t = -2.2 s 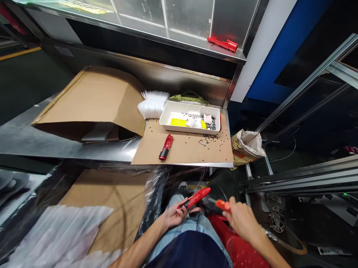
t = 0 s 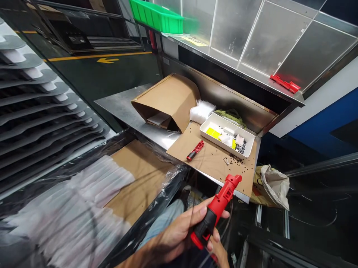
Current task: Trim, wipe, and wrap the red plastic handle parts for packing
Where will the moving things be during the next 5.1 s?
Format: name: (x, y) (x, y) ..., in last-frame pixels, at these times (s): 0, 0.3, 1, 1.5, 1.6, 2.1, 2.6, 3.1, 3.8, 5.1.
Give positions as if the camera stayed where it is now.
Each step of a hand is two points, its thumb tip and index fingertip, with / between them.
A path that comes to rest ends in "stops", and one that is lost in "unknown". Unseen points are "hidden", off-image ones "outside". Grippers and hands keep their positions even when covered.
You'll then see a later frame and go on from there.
red handle with black grip: (217, 209) (212, 209) (210, 225) (211, 227) (210, 224) (196, 186) (182, 139) stops
white foam sleeve: hidden hidden hidden hidden hidden hidden hidden (148, 121) (150, 130) (167, 138)
left hand: (209, 207)/(223, 200) (206, 208)/(220, 199) (201, 206)/(220, 217) (198, 211)/(213, 227) (197, 211)/(210, 227) (187, 186)/(197, 189) (180, 147)/(179, 142) (145, 148)/(147, 147) (147, 128)/(147, 130) (170, 137)/(171, 136)

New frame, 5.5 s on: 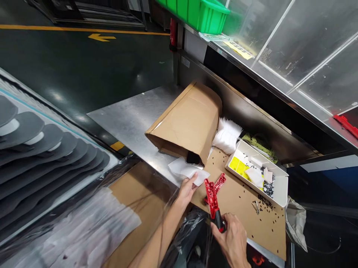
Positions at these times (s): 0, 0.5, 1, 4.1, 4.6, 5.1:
red handle with black grip: (214, 204) (204, 208) (202, 209) hidden hidden hidden
white foam sleeve: (189, 172) (190, 180) (192, 191) (117, 247) stops
left hand: (199, 173)/(199, 175) (192, 182)/(191, 184) (196, 197)/(203, 200) (150, 244)/(153, 238) unknown
right hand: (215, 222)/(220, 225) (204, 219)/(211, 218) (204, 210)/(211, 207) unknown

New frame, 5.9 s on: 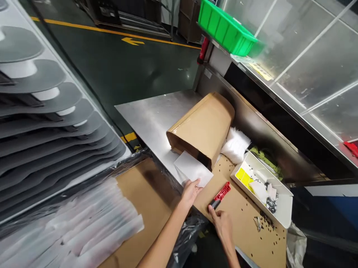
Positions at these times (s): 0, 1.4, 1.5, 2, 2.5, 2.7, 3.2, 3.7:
red handle with black grip: hidden (228, 219) (230, 221) (228, 222) (222, 226) (223, 230) (214, 226) (212, 229)
white foam sleeve: (193, 170) (220, 189) (220, 191) (222, 190) (219, 203) (217, 206) (214, 217) (210, 223)
left hand: (200, 177)/(202, 177) (221, 199)/(220, 193) (222, 203)/(220, 195) (220, 200)/(221, 205) (220, 207)/(226, 215) (219, 210)/(225, 218) (203, 213)/(225, 228) (201, 215)/(220, 226)

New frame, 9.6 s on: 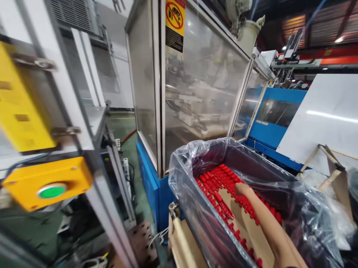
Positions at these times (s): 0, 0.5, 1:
plain red plastic handle shell: hidden (224, 205) (211, 150)

